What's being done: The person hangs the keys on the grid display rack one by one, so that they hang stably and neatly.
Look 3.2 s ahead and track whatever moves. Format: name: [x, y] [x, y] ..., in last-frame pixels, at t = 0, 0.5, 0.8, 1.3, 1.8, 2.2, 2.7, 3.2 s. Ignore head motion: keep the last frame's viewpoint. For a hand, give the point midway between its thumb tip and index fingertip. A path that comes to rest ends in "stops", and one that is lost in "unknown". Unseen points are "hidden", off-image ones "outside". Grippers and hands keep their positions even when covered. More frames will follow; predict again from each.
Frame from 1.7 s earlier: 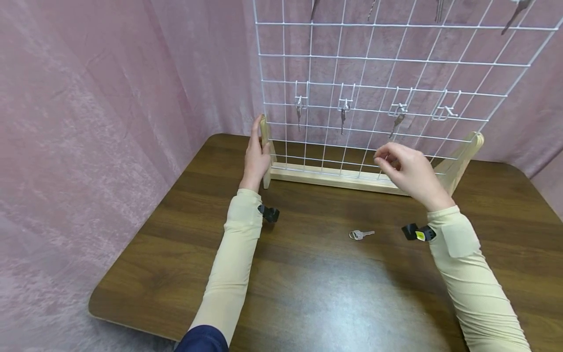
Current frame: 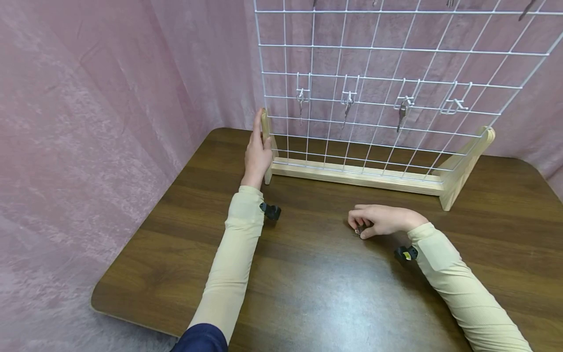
metal key with ring: [359, 231] [366, 230] [371, 230] [381, 194] [412, 173] [420, 166] [464, 132] [461, 122]
right hand: [355, 233] [358, 231] [360, 223] [377, 190] [410, 161] [424, 149] [471, 113] [471, 102]

